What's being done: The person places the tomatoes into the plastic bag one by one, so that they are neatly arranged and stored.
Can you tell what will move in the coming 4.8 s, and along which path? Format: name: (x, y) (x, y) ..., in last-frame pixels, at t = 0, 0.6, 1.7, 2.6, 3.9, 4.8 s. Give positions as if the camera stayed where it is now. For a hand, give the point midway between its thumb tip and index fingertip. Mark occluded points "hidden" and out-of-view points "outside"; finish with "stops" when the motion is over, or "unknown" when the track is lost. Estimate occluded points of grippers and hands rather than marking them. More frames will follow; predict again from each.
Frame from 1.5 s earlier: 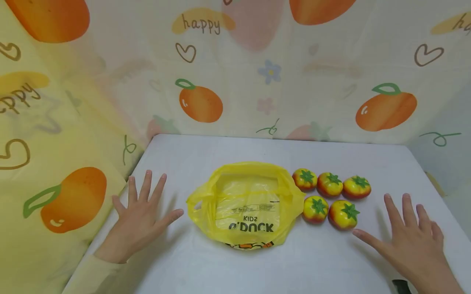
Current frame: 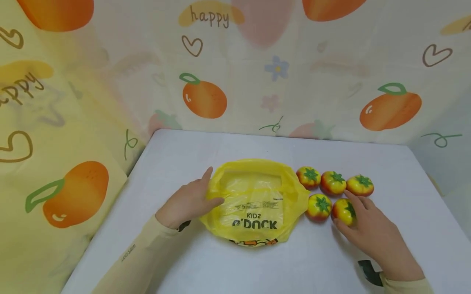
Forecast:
yellow-red tomato: (344, 212) (346, 209) (247, 182) (236, 183) stops
right hand: (333, 207) (334, 206) (237, 179) (226, 181) (226, 182) (266, 183)

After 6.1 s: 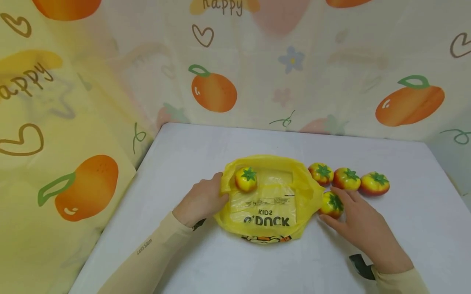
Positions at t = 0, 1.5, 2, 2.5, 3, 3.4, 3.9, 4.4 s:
yellow-red tomato: (331, 205) (330, 177) (302, 165) (271, 172) (268, 177) (268, 177) (266, 180) (265, 180)
right hand: (320, 204) (318, 175) (292, 163) (263, 170) (259, 177) (260, 176) (257, 178) (256, 178)

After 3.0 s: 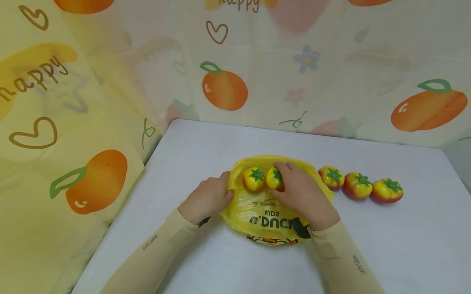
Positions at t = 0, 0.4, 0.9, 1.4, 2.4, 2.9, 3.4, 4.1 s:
right hand: (268, 177) (268, 177) (265, 179) (264, 179) (266, 178) (281, 174) (323, 164) (319, 172)

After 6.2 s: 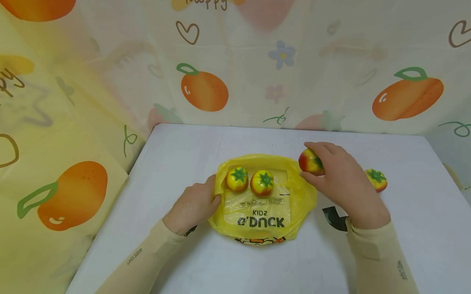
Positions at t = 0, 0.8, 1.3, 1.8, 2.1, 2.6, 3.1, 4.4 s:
yellow-red tomato: (311, 163) (279, 179) (280, 183) (281, 184) (282, 183) (281, 183) (282, 184) (284, 187)
right hand: (298, 160) (265, 180) (266, 185) (269, 185) (270, 185) (269, 185) (270, 186) (273, 178)

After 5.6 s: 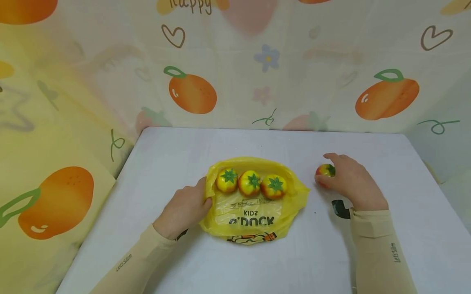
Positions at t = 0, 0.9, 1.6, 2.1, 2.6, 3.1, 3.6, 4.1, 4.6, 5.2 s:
yellow-red tomato: (326, 175) (325, 174) (323, 172) (317, 168) (309, 168) (301, 170) (290, 176) (262, 191) (232, 203) (223, 211)
right hand: (315, 168) (313, 173) (310, 170) (303, 167) (296, 165) (288, 168) (276, 175) (249, 191) (218, 203) (210, 211)

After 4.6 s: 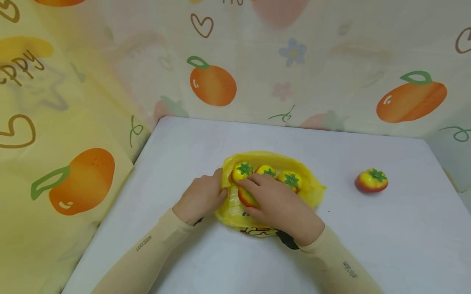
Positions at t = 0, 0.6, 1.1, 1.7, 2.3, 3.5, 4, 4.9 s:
yellow-red tomato: (249, 195) (240, 203) stops
right hand: (236, 195) (227, 202) (226, 203) (226, 203) (226, 203) (253, 189) (303, 172) (356, 167)

